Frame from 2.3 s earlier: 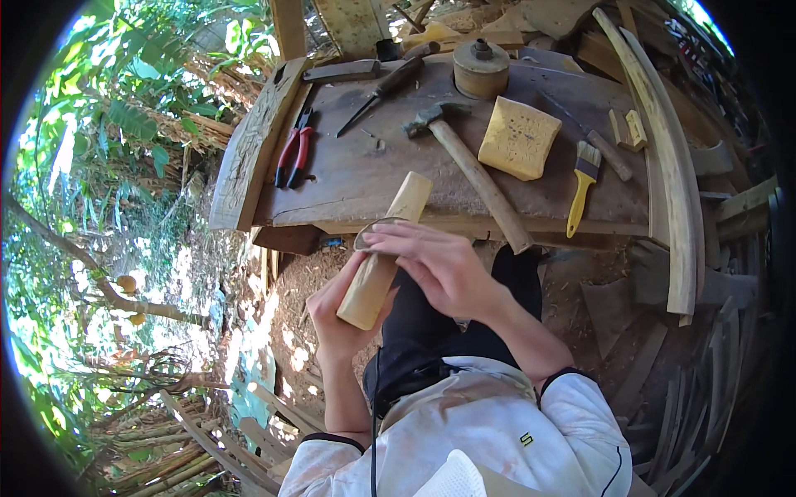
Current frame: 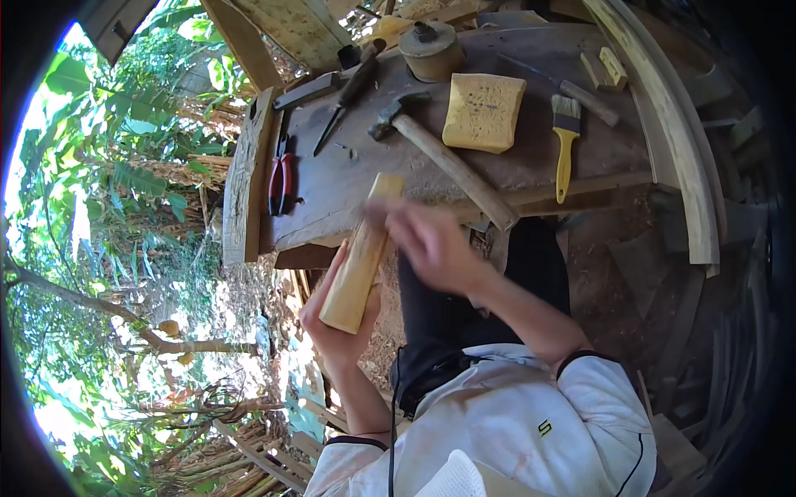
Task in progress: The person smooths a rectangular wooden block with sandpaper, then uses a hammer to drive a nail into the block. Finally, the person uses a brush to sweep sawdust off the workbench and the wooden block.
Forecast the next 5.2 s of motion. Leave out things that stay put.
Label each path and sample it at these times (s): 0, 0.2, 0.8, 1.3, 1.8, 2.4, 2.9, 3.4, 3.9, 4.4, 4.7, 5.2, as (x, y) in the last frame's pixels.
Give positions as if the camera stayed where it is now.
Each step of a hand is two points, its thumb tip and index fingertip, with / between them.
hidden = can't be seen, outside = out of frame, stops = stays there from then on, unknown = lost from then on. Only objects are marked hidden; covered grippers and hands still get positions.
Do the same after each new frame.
long rectangular wooden block: (363, 253) (370, 253) (376, 255) (365, 246) (358, 259) (349, 251) (344, 253) (335, 251) stops
round sandpaper disc: (378, 211) (355, 235) (367, 219) (347, 252) (379, 186) (387, 177) (352, 206) (328, 252) (336, 231) (356, 194) (336, 231) (317, 247)
left hand: (377, 284)/(340, 249) (380, 288)/(345, 251) (383, 289)/(352, 248) (375, 289)/(344, 254) (372, 279)/(339, 243) (355, 273)/(324, 249) (380, 279)/(314, 258) (347, 311)/(305, 264) (332, 321)/(294, 274) (323, 315)/(299, 275) (320, 311)/(294, 285) (333, 317)/(299, 276)
right hand: (390, 222)/(376, 207) (377, 229)/(363, 214) (384, 218)/(375, 204) (369, 275)/(347, 257) (388, 207)/(373, 198) (381, 212)/(367, 192) (360, 226)/(353, 210) (354, 250)/(342, 230) (350, 252)/(330, 234) (362, 222)/(351, 208) (349, 248)/(337, 223) (346, 241)/(328, 221)

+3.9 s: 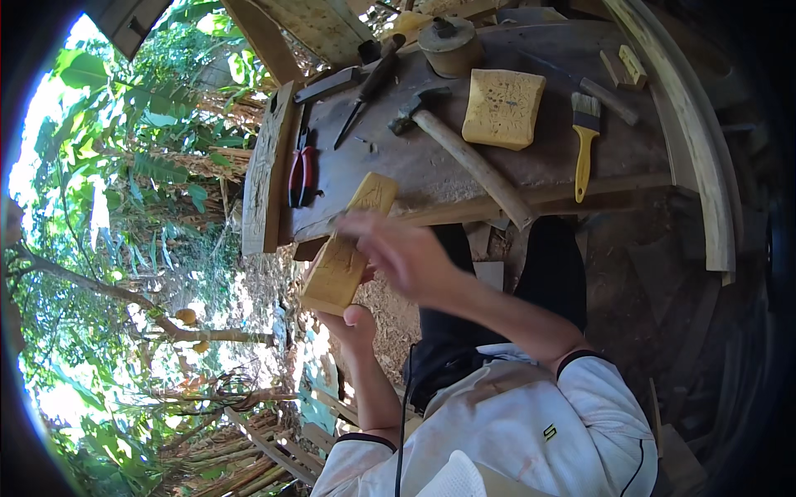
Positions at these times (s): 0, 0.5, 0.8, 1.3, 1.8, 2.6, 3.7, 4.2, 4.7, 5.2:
long rectangular wooden block: (348, 246) (345, 244) (344, 246) (347, 245) (351, 243) (369, 230) (373, 215) (375, 212) (379, 237) (383, 232)
round sandpaper disc: (352, 225) (373, 188) (352, 224) (332, 240) (377, 180) (345, 248) (366, 195) (352, 237) (356, 232) (396, 175)
left hand: (346, 315)/(310, 266) (337, 307)/(315, 267) (335, 304)/(309, 278) (347, 310)/(315, 269) (348, 301)/(322, 264) (335, 279)/(327, 275) (374, 267)/(365, 250) (376, 264)/(361, 259) (378, 285)/(356, 275) (385, 279)/(359, 268)
right hand: (366, 246)/(346, 227) (378, 216)/(368, 202) (364, 242)/(353, 217) (362, 235)/(344, 215) (374, 212)/(361, 191) (370, 265)/(350, 249) (373, 214)/(363, 198) (368, 249)/(348, 233) (375, 250)/(357, 232) (401, 216)/(386, 196)

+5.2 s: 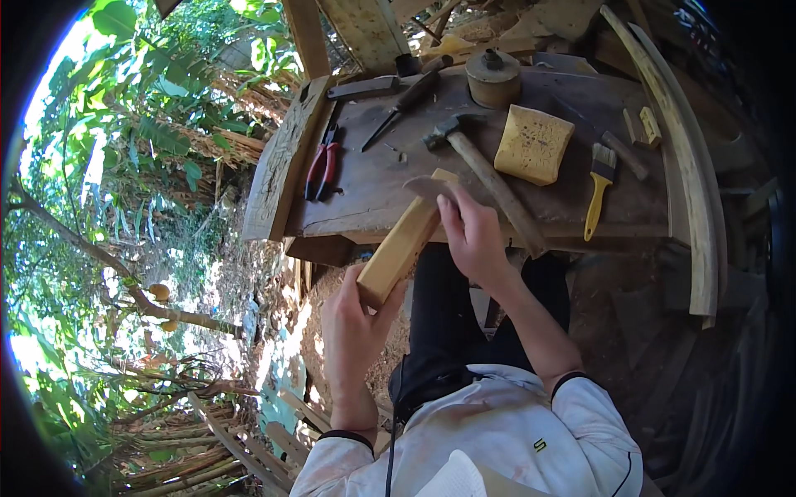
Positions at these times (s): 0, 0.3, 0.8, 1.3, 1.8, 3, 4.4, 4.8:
long rectangular wooden block: (405, 240) (403, 244) (405, 243) (403, 246) (385, 245) (375, 243) (339, 223) (405, 229)
round sandpaper disc: (429, 188) (430, 180) (385, 240) (411, 216) (398, 198) (390, 207) (430, 216) (464, 234)
left hand: (400, 285)/(375, 271) (406, 284)/(377, 272) (405, 286)/(376, 276) (412, 283)/(383, 283) (349, 278)/(368, 285) (338, 276)/(363, 291) (333, 224)/(298, 211) (430, 230)/(401, 202)
right hand: (427, 227)/(416, 205) (424, 219)/(418, 206) (422, 220)/(417, 214) (421, 231)/(408, 213) (400, 243)/(384, 221) (398, 240)/(391, 215) (445, 234)/(433, 206) (475, 246)/(462, 206)

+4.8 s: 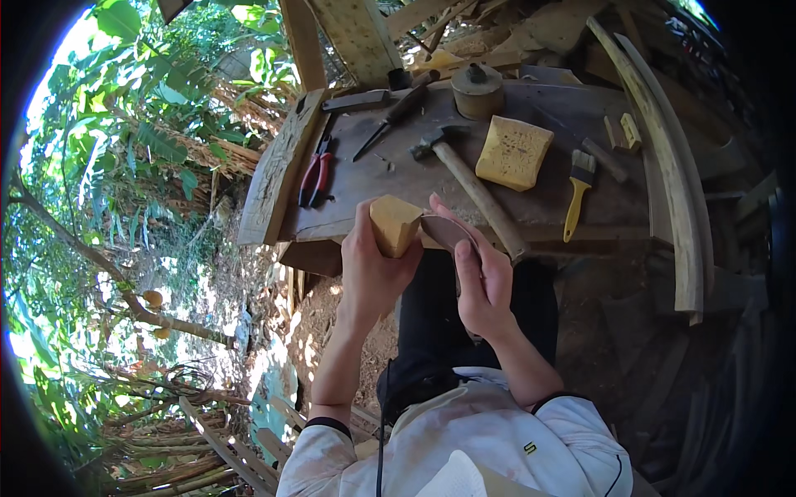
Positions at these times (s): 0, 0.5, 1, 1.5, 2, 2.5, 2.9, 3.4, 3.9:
long rectangular wooden block: (393, 230) (408, 270) (407, 284) (392, 295) (381, 289) (373, 313) (383, 325) stops
round sandpaper disc: (446, 232) (415, 236) (415, 245) (399, 264) (398, 279) (405, 281) (406, 286) hidden hidden
left hand: (416, 232)/(389, 205) (433, 271)/(412, 246) (428, 286)/(410, 263) (420, 302)/(401, 279) (410, 299)/(393, 279) (416, 306)/(399, 282) (431, 316)/(413, 292) (430, 315)/(410, 297) (423, 319)/(405, 300)
right hand: (456, 244)/(444, 207) (430, 254)/(420, 227) (424, 262)/(418, 240) (408, 286)/(400, 257) (407, 297)/(401, 268) (414, 302)/(407, 273) (419, 302)/(410, 273) (425, 306)/(416, 280) (424, 311)/(418, 289)

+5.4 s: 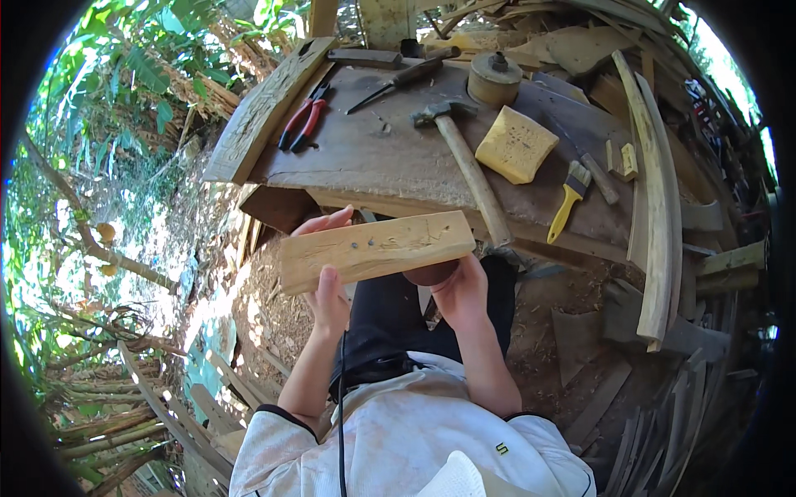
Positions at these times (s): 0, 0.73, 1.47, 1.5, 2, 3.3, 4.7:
long rectangular wooden block: (377, 250) (385, 256) (381, 291) (381, 289) (361, 272) (372, 261) (384, 160)
round sandpaper disc: (432, 271) (439, 274) (404, 243) (402, 243) (386, 245) (404, 241) (578, 184)
left hand: (330, 267)/(318, 215) (400, 324)/(391, 285) (401, 301)/(372, 279) (399, 299)/(369, 279) (378, 286)/(349, 269) (388, 278)/(366, 255) (415, 178)/(401, 138)
right hand: (463, 242)/(441, 233) (461, 242)/(443, 228) (423, 255)/(411, 232) (416, 258)/(407, 234) (396, 264)/(392, 239) (408, 259)/(408, 232) (572, 214)/(592, 192)

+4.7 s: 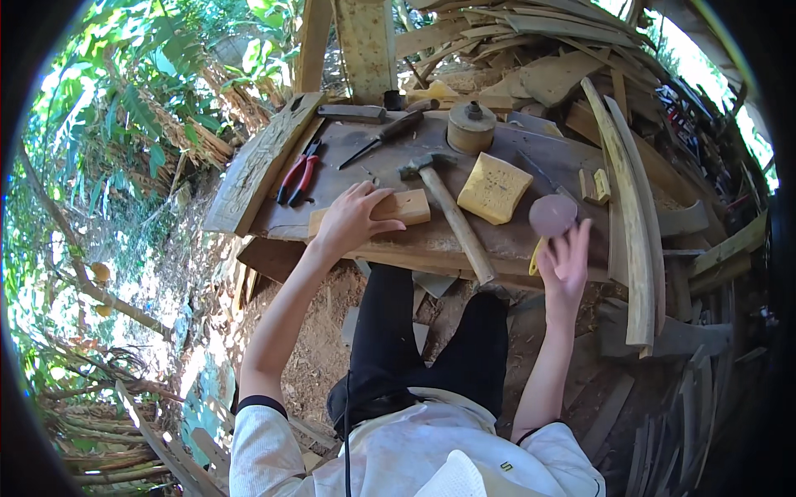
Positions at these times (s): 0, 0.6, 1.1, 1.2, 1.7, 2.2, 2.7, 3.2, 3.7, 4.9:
claw hammer with wooden handle: (454, 216) (449, 212) (451, 192) (466, 190) (491, 291) (490, 331) (488, 349) (480, 360) (473, 362) (457, 201)
small metal nail: (373, 176) (373, 176) (373, 176) (373, 176) (373, 176) (381, 176) (389, 176) (397, 189) (403, 196) (401, 204)
left hand: (402, 227)/(387, 190) (397, 208)/(385, 195) (379, 202)/(379, 196) (381, 202)/(381, 195) (357, 173)/(362, 163) (365, 166)/(367, 165) (393, 173)/(395, 162) (399, 190)/(397, 185) (402, 198)/(401, 193) (399, 208)/(392, 169)
right hand: (548, 244)/(565, 221) (456, 240)/(478, 231) (465, 233)/(476, 225) (471, 236)/(479, 221) (485, 293)/(478, 283) (479, 333)/(477, 326) (476, 348)/(476, 342) (470, 358)/(469, 354) (465, 361)/(463, 357) (462, 226)/(475, 214)

